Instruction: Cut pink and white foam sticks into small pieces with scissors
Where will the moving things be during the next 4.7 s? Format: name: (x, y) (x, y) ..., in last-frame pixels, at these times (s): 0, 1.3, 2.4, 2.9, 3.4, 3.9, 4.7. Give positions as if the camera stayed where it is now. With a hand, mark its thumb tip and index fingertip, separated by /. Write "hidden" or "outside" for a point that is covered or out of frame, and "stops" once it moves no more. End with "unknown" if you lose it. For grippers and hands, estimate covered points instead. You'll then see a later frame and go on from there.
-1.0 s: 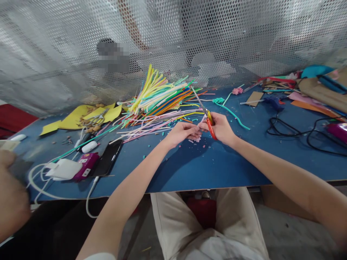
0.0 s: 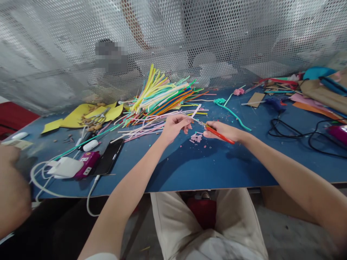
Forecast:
scissors with red and yellow handles: (207, 127) (204, 129) hidden (225, 107) stops
pale pink fuzzy stick: (196, 111) hidden hidden hidden hidden hidden (197, 95)
left hand: (192, 120)/(193, 123) (191, 123)/(191, 124) (196, 128)/(192, 133) (189, 125)/(191, 125) (180, 112)/(181, 112) unknown

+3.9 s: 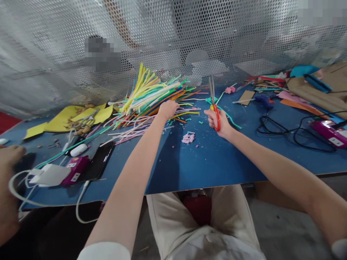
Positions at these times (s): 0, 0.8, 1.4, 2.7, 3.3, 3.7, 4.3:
scissors with red and yellow handles: (214, 105) (213, 106) (213, 109) (206, 110) (198, 117) (201, 114) (202, 113)
pale pink fuzzy stick: hidden (188, 95) (197, 118) (196, 123) (193, 130) (193, 128) (193, 126)
right hand: (204, 111)/(213, 115) (203, 112)/(211, 118) (197, 118)/(207, 116) (196, 120)/(204, 117) (193, 129)/(199, 126) (194, 125)/(200, 123) (194, 122)/(200, 121)

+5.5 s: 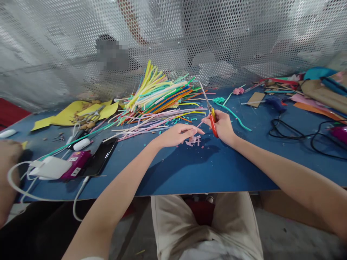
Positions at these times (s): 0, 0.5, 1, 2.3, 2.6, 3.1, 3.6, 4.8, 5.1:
left hand: (197, 131)/(203, 135) (195, 126)/(199, 130) (188, 125)/(188, 130) (190, 136)/(187, 135) (189, 127)/(190, 127) (191, 125)/(192, 124) (193, 131)/(191, 133) (183, 122)/(185, 120) (192, 131)/(192, 132)
right hand: (203, 120)/(209, 120) (201, 121)/(208, 120) (201, 121)/(207, 121) (200, 123)/(207, 122) (200, 123)/(207, 122) (201, 121)/(208, 120) (200, 121)/(205, 120) (199, 123)/(203, 121) (198, 124)/(202, 121)

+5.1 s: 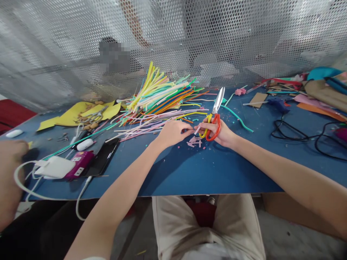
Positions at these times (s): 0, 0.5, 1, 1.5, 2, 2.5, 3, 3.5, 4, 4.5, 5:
scissors with red and yellow handles: (214, 114) (218, 111) (226, 107) (224, 107) (223, 106) (221, 108) (215, 111) (212, 113) (212, 113) (204, 125) (205, 128)
pale pink fuzzy stick: (197, 130) (198, 127) (203, 120) (203, 120) (202, 120) (201, 123) (199, 126) (199, 128) (200, 126) (189, 112) (193, 119)
left hand: (193, 132)/(193, 133) (194, 134)/(193, 134) (190, 136)/(195, 136) (203, 144)/(194, 145) (200, 144)/(198, 144) (196, 126)/(195, 126) (199, 127)/(199, 130) (200, 128)/(202, 130) (201, 129)/(201, 131) (190, 117)/(191, 119) (193, 124)/(193, 125)
right hand: (200, 124)/(204, 122) (202, 121)/(207, 120) (208, 114)/(215, 116) (207, 114)/(215, 117) (208, 114)/(215, 117) (206, 117)/(212, 118) (202, 121)/(209, 120) (200, 123)/(208, 121) (201, 121)/(208, 121) (200, 132)/(211, 129) (200, 139)/(209, 135)

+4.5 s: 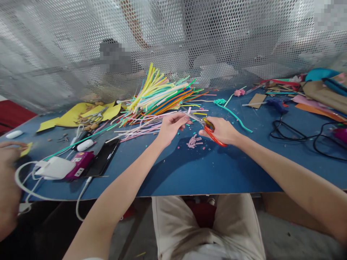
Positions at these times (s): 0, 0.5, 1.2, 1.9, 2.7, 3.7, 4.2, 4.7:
scissors with red and yellow handles: (204, 125) (205, 128) (203, 129) (203, 123) (216, 109) (219, 115) stops
pale pink fuzzy stick: (189, 113) (193, 119) (192, 119) (202, 131) (213, 144) hidden hidden hidden
left hand: (190, 118)/(191, 120) (192, 124)/(193, 126) (192, 124)/(192, 125) (196, 135)/(197, 134) (195, 133)/(200, 132) (193, 136)/(194, 138) (191, 146)/(189, 146) (188, 143)/(189, 143)
right hand: (199, 133)/(210, 130) (200, 139)/(209, 135) (205, 140)/(208, 137) (206, 132)/(210, 130) (209, 118)/(215, 119) (207, 143)/(208, 144) (199, 143)/(198, 143) (201, 139)/(201, 138)

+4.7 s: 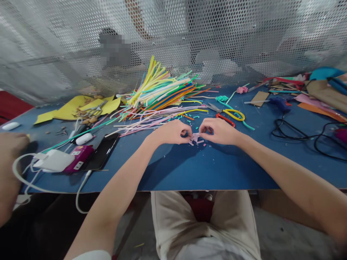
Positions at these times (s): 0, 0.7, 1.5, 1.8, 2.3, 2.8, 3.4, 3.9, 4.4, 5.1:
short pink stick piece: (198, 134) (199, 131) (199, 119) (198, 120) (199, 121) (199, 121) (206, 121) (215, 112) hidden hidden
short pink stick piece: hidden hidden hidden hidden hidden hidden hidden hidden (189, 141) (190, 119)
left hand: (188, 140)/(189, 140) (193, 144)/(193, 145) (199, 121)/(199, 123) (199, 121)/(198, 121) (200, 124)/(201, 121) (200, 125)/(202, 121) (196, 128)/(197, 126) (192, 136)/(191, 135) (186, 141)/(185, 141) (188, 120)/(187, 118)
right hand: (201, 135)/(201, 135) (201, 131)/(203, 131) (201, 121)/(200, 125) (200, 121)/(199, 125) (199, 123)/(197, 126) (199, 123)/(198, 127) (204, 121)/(206, 123) (215, 113)/(216, 114) unknown

